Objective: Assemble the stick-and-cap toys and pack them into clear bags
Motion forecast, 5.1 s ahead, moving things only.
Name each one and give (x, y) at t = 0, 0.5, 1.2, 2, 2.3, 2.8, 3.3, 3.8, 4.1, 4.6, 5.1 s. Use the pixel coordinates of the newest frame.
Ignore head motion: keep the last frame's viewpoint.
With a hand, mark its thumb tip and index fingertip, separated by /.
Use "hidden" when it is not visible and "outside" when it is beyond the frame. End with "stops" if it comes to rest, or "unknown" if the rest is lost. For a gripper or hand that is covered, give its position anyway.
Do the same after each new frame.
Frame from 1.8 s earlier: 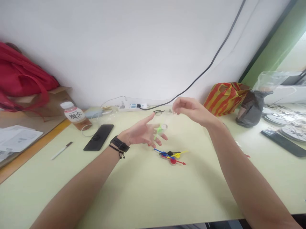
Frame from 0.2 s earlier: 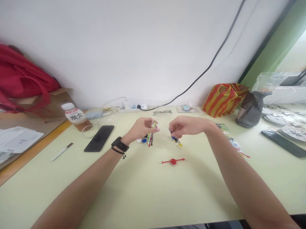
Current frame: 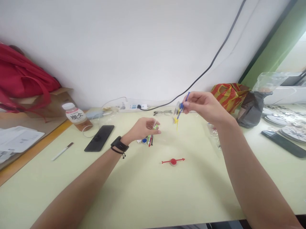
clear plastic zip bag: (160, 130) (163, 132) (163, 132) (164, 131) (163, 130) (163, 129) (164, 129) (164, 127) (164, 130) (166, 135) (167, 135)
blue arrow spinner toy: (181, 106) (180, 99) (170, 115) (186, 138) (186, 138) (186, 138) (186, 138) (186, 138) (186, 138) (188, 123) (176, 111)
black arrow spinner toy: (178, 111) (176, 103) (168, 114) (191, 142) (191, 142) (191, 142) (191, 142) (191, 142) (191, 142) (187, 127) (172, 115)
yellow arrow spinner toy: (176, 120) (173, 121) (169, 123) (169, 122) (168, 121) (168, 115) (176, 120) (166, 128) (167, 135) (169, 138) (170, 138)
left hand: (162, 133)/(160, 128) (164, 136)/(161, 132) (164, 137)/(160, 131) (165, 135)/(162, 132) (164, 135)/(162, 131) (164, 133)/(160, 130) (165, 136)/(163, 129) (165, 130)/(162, 126) (166, 136)/(166, 125) (170, 142)/(169, 131) (171, 141)/(169, 131)
right hand: (183, 107)/(184, 108) (182, 99)/(186, 99) (170, 114)/(174, 115) (185, 137)/(189, 136) (177, 131)/(185, 132) (182, 124)/(186, 126) (185, 115)/(194, 119) (184, 121)/(188, 122) (185, 137)/(186, 134) (187, 120)/(189, 119) (177, 105)/(181, 104)

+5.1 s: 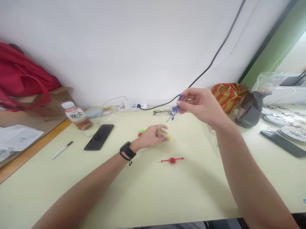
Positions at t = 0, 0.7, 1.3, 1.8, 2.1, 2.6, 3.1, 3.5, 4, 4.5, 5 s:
blue arrow spinner toy: (175, 109) (166, 126) (164, 128) (166, 128) (165, 129) (163, 130) (161, 133) stops
black arrow spinner toy: (172, 114) (168, 131) (171, 133) (172, 133) (172, 133) (172, 132) (173, 134) (174, 136) (173, 136) (174, 137) (174, 135)
right hand: (177, 104)/(181, 103) (170, 121)/(170, 123) (172, 123)/(167, 125) (173, 124)/(167, 129) unknown

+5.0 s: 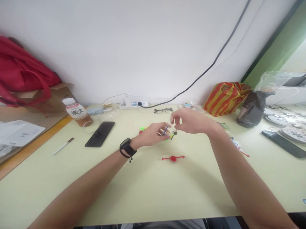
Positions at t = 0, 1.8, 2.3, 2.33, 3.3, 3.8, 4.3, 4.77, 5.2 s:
red arrow spinner toy: (173, 158) (173, 158) (163, 158) (162, 155) (174, 124) (168, 130) stops
left hand: (172, 138)/(172, 130) (170, 138)/(169, 138) (172, 138)/(171, 136) (171, 138)/(171, 137) (176, 140)/(174, 132) (176, 138)/(170, 138) (175, 138)/(172, 134) stops
right hand: (180, 128)/(174, 127) (174, 159)/(171, 160) (172, 159)/(169, 164) (171, 159)/(169, 165) (180, 118)/(178, 122) (176, 124)/(171, 125) (179, 127)/(174, 127) (182, 125)/(176, 125) (171, 124)/(173, 131)

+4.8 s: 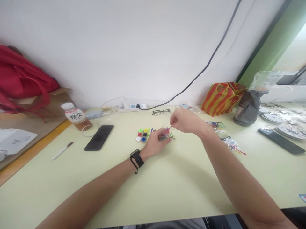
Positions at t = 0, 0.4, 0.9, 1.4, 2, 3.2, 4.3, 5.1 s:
left hand: (173, 139)/(171, 134) (173, 139)/(171, 134) (174, 139)/(172, 133) (172, 131)/(173, 127) (169, 121)/(175, 117) (163, 118)/(170, 119) (161, 127)/(160, 126) (160, 128)/(159, 124)
right hand: (179, 126)/(173, 126) (168, 125)/(171, 132) (162, 131)/(172, 138) (172, 129)/(172, 130) (171, 131)/(168, 132) (173, 129)/(173, 131) (173, 127)/(172, 127) (173, 128)/(172, 124)

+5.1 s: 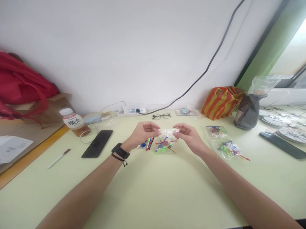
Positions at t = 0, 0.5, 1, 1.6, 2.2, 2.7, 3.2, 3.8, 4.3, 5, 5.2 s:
clear plastic zip bag: (165, 142) (164, 145) (166, 148) (165, 149) (164, 148) (164, 147) (164, 147) (167, 151) (164, 147) stops
left hand: (161, 134)/(160, 130) (164, 132)/(164, 134) (167, 135)/(166, 138) (163, 137)/(161, 138) (161, 136)/(158, 137) (162, 138)/(161, 137) (161, 135)/(160, 136) (166, 137)/(164, 139) (161, 135)/(160, 136) stops
right hand: (174, 133)/(173, 130) (172, 134)/(171, 131) (170, 134)/(169, 137) (173, 134)/(175, 140) (172, 137)/(171, 135) (171, 136)/(171, 135) (172, 134)/(171, 135) (169, 136)/(169, 138) (174, 134)/(174, 135) (175, 134)/(174, 132) (176, 134)/(175, 131)

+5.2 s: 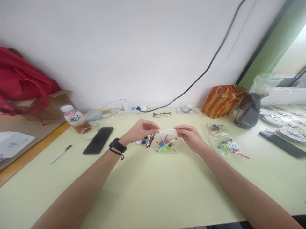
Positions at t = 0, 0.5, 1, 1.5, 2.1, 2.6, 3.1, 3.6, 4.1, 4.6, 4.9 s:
left hand: (161, 132)/(160, 131) (158, 130)/(161, 131) (161, 132)/(161, 127) (162, 131)/(161, 129) (164, 132)/(164, 128) (165, 133)/(166, 134) (165, 134)/(166, 134) (165, 136)/(166, 134) (162, 135)/(160, 135) (160, 132)/(160, 131) (161, 134)/(161, 132)
right hand: (177, 131)/(175, 129) (178, 132)/(176, 131) (174, 132)/(174, 129) (172, 134)/(171, 130) (172, 131)/(172, 134) (170, 134)/(170, 134) (171, 135)/(171, 134) (170, 134)/(170, 136) (172, 135)/(169, 134) (174, 132)/(173, 131) (176, 132)/(175, 130)

